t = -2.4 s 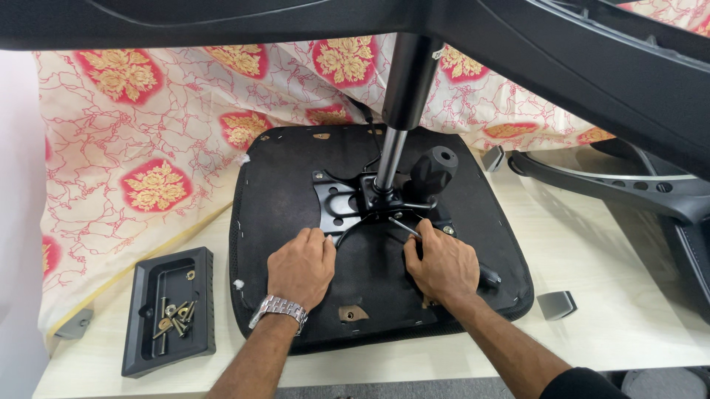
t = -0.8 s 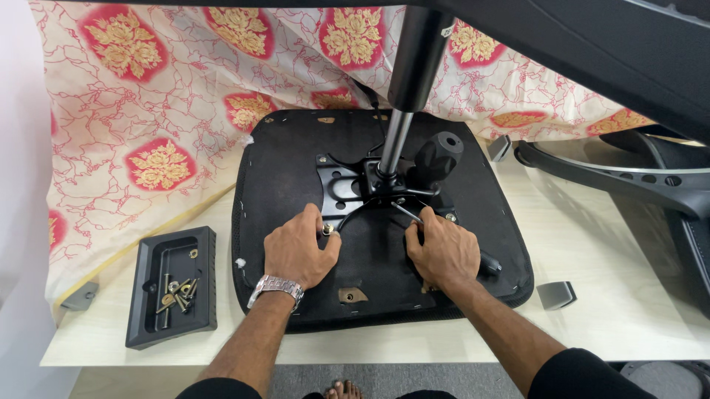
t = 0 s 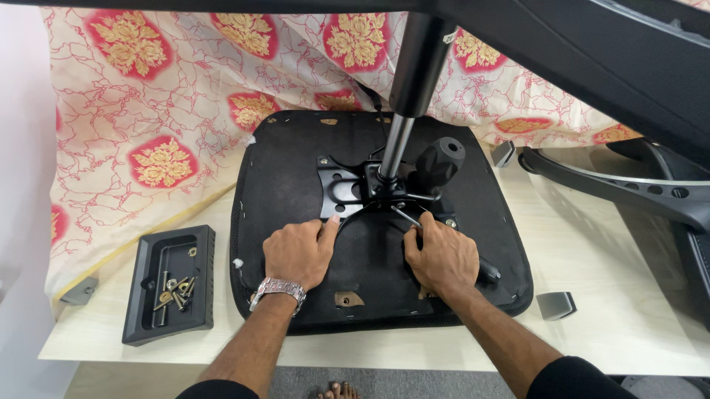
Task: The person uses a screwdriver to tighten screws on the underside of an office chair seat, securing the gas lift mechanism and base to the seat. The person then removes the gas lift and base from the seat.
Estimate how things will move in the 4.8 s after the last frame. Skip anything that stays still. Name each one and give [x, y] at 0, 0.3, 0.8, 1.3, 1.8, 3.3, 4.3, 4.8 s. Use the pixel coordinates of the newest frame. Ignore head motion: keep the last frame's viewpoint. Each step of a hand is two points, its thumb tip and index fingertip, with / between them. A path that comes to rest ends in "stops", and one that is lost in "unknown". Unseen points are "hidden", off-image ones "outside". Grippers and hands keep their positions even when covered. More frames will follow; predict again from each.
brass bolt: [326, 229] [327, 228] [326, 229] [326, 231] hidden hidden [268, 250] [185, 282]
left hand: [336, 220]/[320, 241] [328, 233]/[327, 226] [332, 222]/[320, 234] [331, 236]/[322, 230] [333, 223]/[321, 236] [323, 211]/[316, 229] [260, 241]/[271, 261] [179, 278]/[182, 296]

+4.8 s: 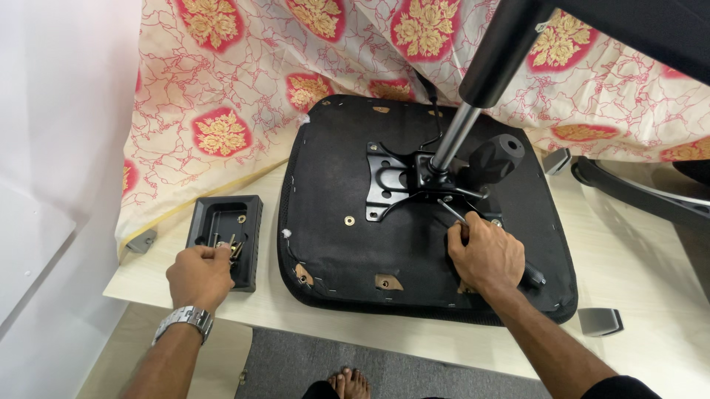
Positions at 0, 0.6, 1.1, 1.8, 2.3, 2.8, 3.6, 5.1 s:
black-handled screwdriver: [484, 237] [486, 239] [484, 241] [476, 253] [490, 274] [499, 268] [499, 268] [490, 269]
black star chair base with gas lift: [526, 7] [526, 7] [526, 7] [526, 7] [526, 7] [526, 7] outside outside
left hand: [227, 245]/[226, 262] [352, 223]/[343, 217] [334, 226]/[324, 232] [245, 241]/[243, 239] [247, 226]/[242, 225] [429, 124]/[396, 91] [497, 80]/[483, 57] [389, 227]/[368, 197]
right hand: [455, 226]/[467, 240] [455, 227]/[467, 242] [454, 228]/[466, 243] [458, 253]/[465, 244] [479, 271]/[473, 266] [483, 261]/[487, 269] [483, 260]/[487, 268] [499, 295]/[476, 259]

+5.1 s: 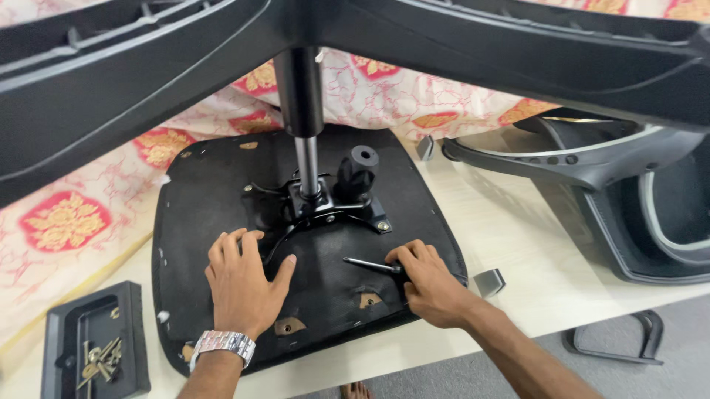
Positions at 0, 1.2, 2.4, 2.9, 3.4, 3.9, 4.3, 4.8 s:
black-handled screwdriver: [399, 270] [412, 283] [425, 204] [423, 200] [408, 191] [420, 191] [406, 203] [404, 197]
left hand: [290, 262]/[260, 238] [282, 280]/[245, 242] [281, 276]/[247, 243] [281, 274]/[249, 243] stops
right hand: [412, 293]/[386, 264] [420, 295]/[425, 281] [435, 198]/[441, 176] [432, 191]/[439, 178] [400, 153]/[413, 160] [425, 161]/[425, 172] [410, 154]/[418, 192] [406, 161]/[434, 175]

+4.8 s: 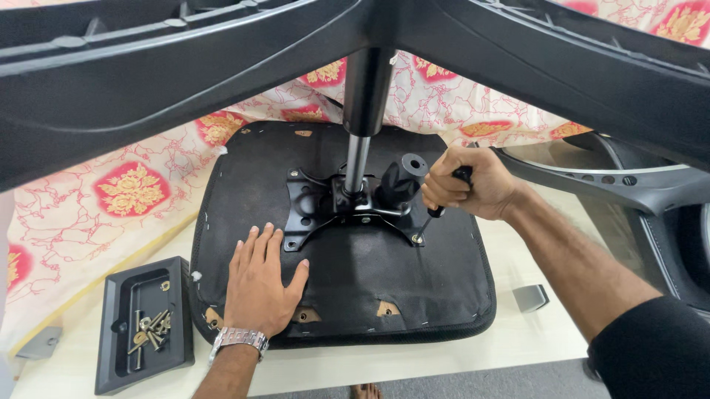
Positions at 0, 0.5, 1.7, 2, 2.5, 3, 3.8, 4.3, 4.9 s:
black-handled screwdriver: [438, 206] [434, 199] [439, 203] [444, 211] [449, 198] [431, 203] [424, 205] [447, 204] [425, 205]
left hand: [304, 263]/[275, 230] [303, 264]/[276, 231] [302, 264]/[275, 232] [302, 263]/[275, 232] [299, 263]/[272, 235] [296, 267]/[270, 237] [291, 260]/[272, 234] stops
right hand: [446, 169]/[473, 186] [426, 173]/[447, 188] [428, 190]/[437, 174] [430, 186]/[446, 175] [440, 138]/[465, 156] [421, 152]/[436, 166] [438, 157]/[416, 182] [479, 161]/[453, 193] [439, 155]/[424, 184]

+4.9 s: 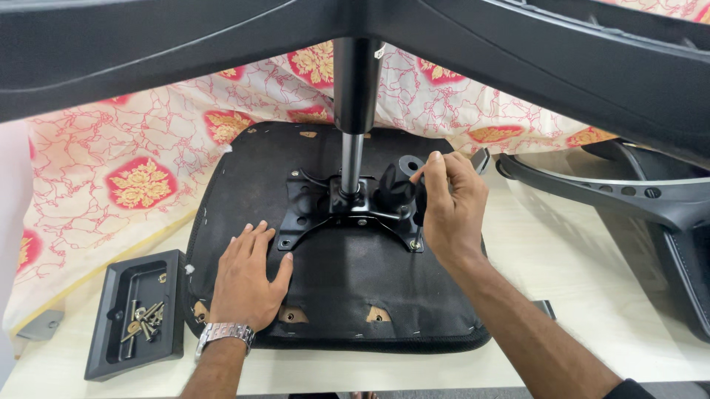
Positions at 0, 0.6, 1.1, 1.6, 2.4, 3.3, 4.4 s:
black-handled screwdriver: [422, 206] [426, 210] [432, 201] [427, 199] [441, 199] [456, 204] [432, 198]
brass bolt: [416, 245] [413, 249] [414, 242] [421, 240] [432, 239] [433, 243] [441, 242]
black star chair base with gas lift: [359, 16] [359, 16] [359, 16] [359, 16] [372, 7] [375, 6] [379, 3]
left hand: [287, 255]/[271, 231] [288, 257]/[271, 234] [285, 259]/[269, 235] [322, 195]/[274, 161] [394, 110]/[360, 99] [399, 113]/[357, 99] [455, 177]/[431, 166]
right hand: [436, 154]/[422, 184] [424, 155]/[429, 177] [435, 146]/[451, 160] [427, 152]/[414, 156] [447, 156]/[432, 162] [472, 149]/[458, 170] [467, 262]/[488, 236]

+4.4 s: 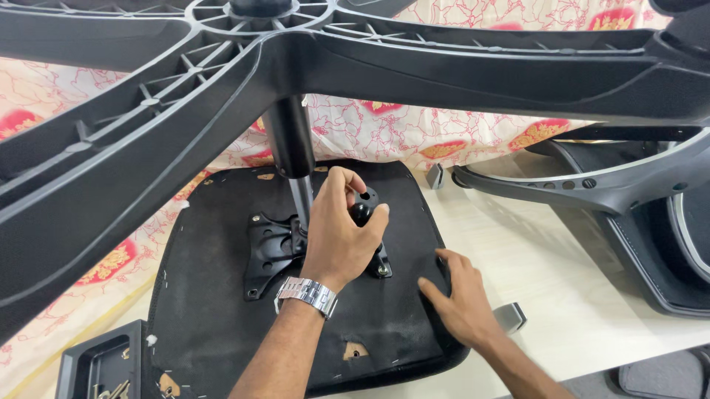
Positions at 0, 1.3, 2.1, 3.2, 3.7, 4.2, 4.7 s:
black-handled screwdriver: [367, 228] [371, 232] [381, 221] [382, 234] [372, 238] [375, 239] [367, 233]
left hand: [385, 205]/[361, 198] [404, 209]/[397, 241] [403, 210]/[382, 217] [397, 194]/[365, 212] [377, 183]/[376, 200] [392, 197]/[351, 212] [371, 166]/[382, 204]
right hand: [423, 280]/[441, 251] [424, 295]/[438, 265] stops

